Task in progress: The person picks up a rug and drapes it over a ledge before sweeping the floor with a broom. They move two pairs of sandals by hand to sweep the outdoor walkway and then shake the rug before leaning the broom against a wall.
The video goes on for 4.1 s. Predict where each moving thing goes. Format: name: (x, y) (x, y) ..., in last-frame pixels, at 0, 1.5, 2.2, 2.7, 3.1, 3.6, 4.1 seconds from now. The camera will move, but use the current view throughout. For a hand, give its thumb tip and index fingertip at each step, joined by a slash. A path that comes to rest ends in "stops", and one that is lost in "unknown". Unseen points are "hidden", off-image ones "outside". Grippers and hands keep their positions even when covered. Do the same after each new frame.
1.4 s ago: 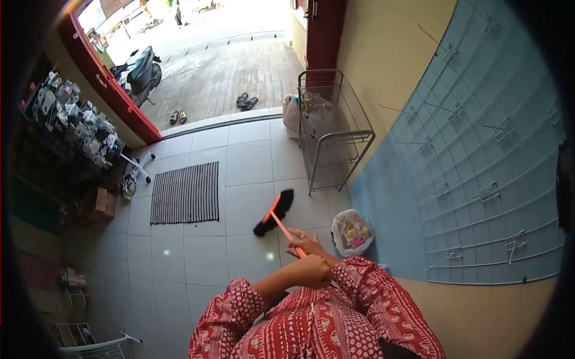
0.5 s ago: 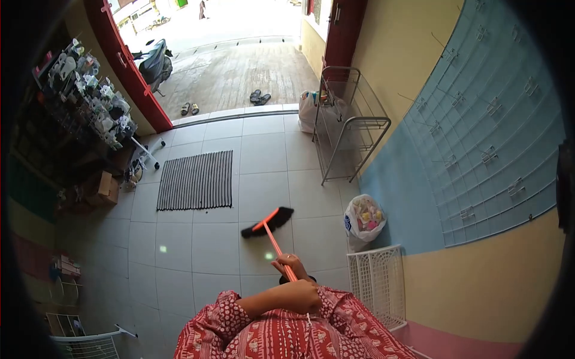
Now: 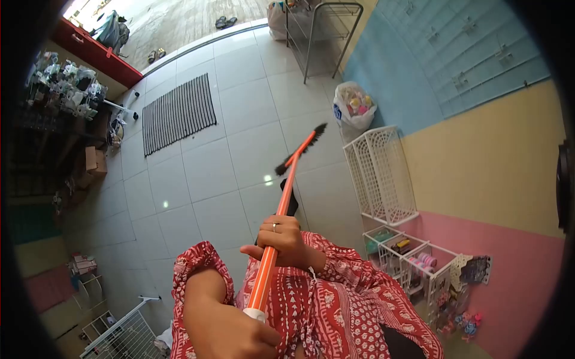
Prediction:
orange broom with black bristles: (286, 197) (200, 172) (175, 134) (204, 123) (222, 125) (193, 121) (179, 130)
black and white striped rug: (178, 114) (178, 114) (178, 114) (178, 114) (178, 114) (168, 102) (132, 86)
left hand: outside (134, 219)/(136, 216) (117, 175)/(118, 176) (126, 154)/(127, 153) (147, 146)/(141, 147) (132, 93)/(131, 95) (95, 72)/(96, 73)
right hand: (242, 249)/(273, 247) (213, 198)/(217, 193) (172, 156)/(179, 159) (199, 128)/(205, 129) (198, 130)/(204, 128) (186, 129)/(193, 129) (176, 141)/(182, 141)

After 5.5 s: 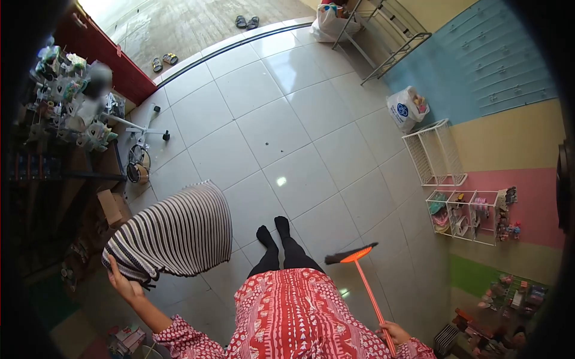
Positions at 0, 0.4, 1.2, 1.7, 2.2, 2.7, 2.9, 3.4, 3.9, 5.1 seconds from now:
orange broom with black bristles: (369, 292) (361, 280) (333, 223) (367, 175) (391, 89) (375, 33) (367, 20) outside outside outside
black and white striped rug: (175, 233) (179, 246) (171, 232) (220, 210) (262, 105) (256, 6) outside outside outside outside
left hand: (110, 257)/(111, 250) (120, 262)/(125, 256) (119, 275)/(121, 267) (141, 231)/(135, 226) (220, 21)/(216, 22) outside outside outside outside outside
right hand: (380, 324)/(378, 324) (371, 305)/(370, 306) (354, 249)/(351, 246) (402, 211)/(393, 209) (421, 119)/(413, 117) (401, 47)/(397, 48) (395, 34)/(391, 32) outside outside outside

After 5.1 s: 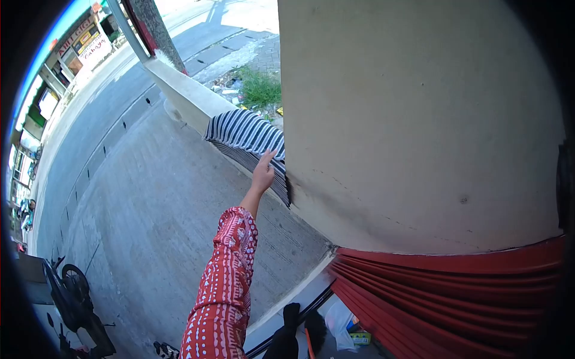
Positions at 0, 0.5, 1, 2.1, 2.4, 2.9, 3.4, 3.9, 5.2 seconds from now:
orange broom with black bristles: (311, 346) outside outside hidden hidden hidden hidden hidden hidden
left hand: (271, 167)/(276, 151) (269, 327)/(266, 317) outside unknown
right hand: (342, 332)/(329, 328) (323, 357)/(308, 352) outside unknown

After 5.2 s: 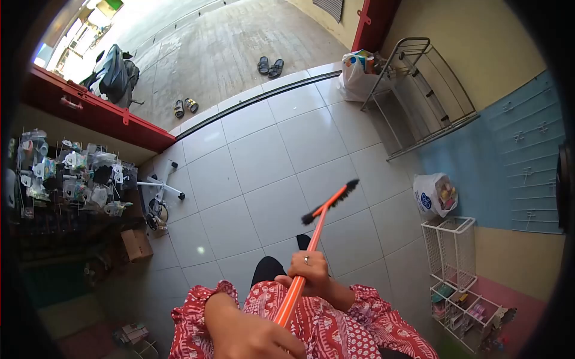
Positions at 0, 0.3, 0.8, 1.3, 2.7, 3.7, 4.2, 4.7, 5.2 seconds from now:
orange broom with black bristles: (315, 238) (353, 229) (253, 87) (295, 25) (206, 247) (155, 200) (161, 127) (102, 283) (126, 260)
left hand: outside (343, 268)/(329, 263) (276, 119)/(271, 115) outside/(257, 5) outside (144, 204)/(150, 216) (155, 153)/(155, 159) (75, 302)/(81, 310) (117, 286)/(119, 291)
right hand: (275, 278)/(297, 277) (334, 231)/(343, 243) (247, 108)/(257, 111) (277, 59)/(292, 63) (252, 306)/(247, 289) (182, 225)/(188, 214) (177, 151)/(183, 145) (128, 319)/(129, 313) (144, 282)/(149, 277)

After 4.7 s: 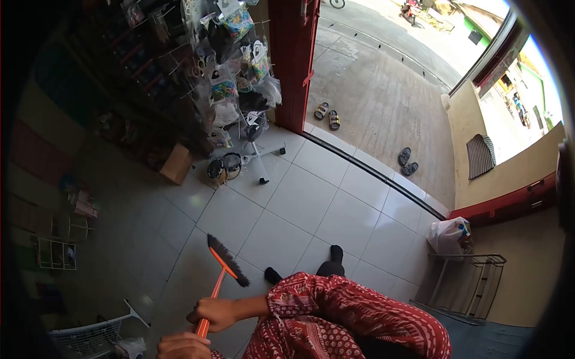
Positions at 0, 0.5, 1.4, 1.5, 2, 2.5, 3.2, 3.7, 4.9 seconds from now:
orange broom with black bristles: (217, 289) (237, 251) (217, 249) (233, 239) (317, 115) (341, 101) (315, 59) (345, 84) (288, 303)
left hand: outside (234, 300)/(225, 302) (227, 306)/(214, 309) (249, 281)/(237, 286) (349, 130)/(340, 131) (363, 106)/(356, 106) (325, 50)/(322, 59) (348, 79)/(343, 85) outside
right hand: (199, 331)/(204, 323) (222, 276)/(232, 274) (200, 276)/(217, 277) (216, 261)/(230, 263) (288, 151)/(303, 154) (321, 125)/(334, 131) (291, 77)/(297, 82) (321, 98)/(329, 104) (251, 325)/(265, 320)

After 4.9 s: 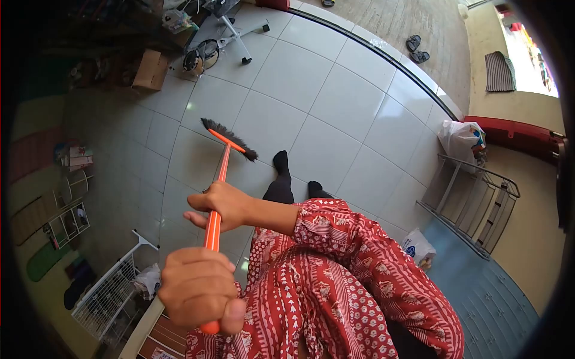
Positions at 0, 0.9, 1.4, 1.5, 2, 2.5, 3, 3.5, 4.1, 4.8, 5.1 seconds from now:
orange broom with black bristles: (222, 175) (412, 294) (402, 180) (415, 159) (504, 205) (464, 74) outside outside outside (458, 23) (512, 63)
left hand: (244, 299)/(226, 300) outside (390, 264)/(388, 261) (397, 244)/(397, 241) (513, 266)/(512, 258) (485, 136)/(484, 129) (492, 22)/(489, 18) unknown
right hand: (190, 218)/(211, 210) (361, 282)/(376, 284) (376, 197)/(379, 199) (389, 185)/(392, 186) (479, 206)/(479, 220) (447, 83)/(450, 93) outside/(438, 4) outside outside (432, 31)/(437, 37) (492, 55)/(496, 66)

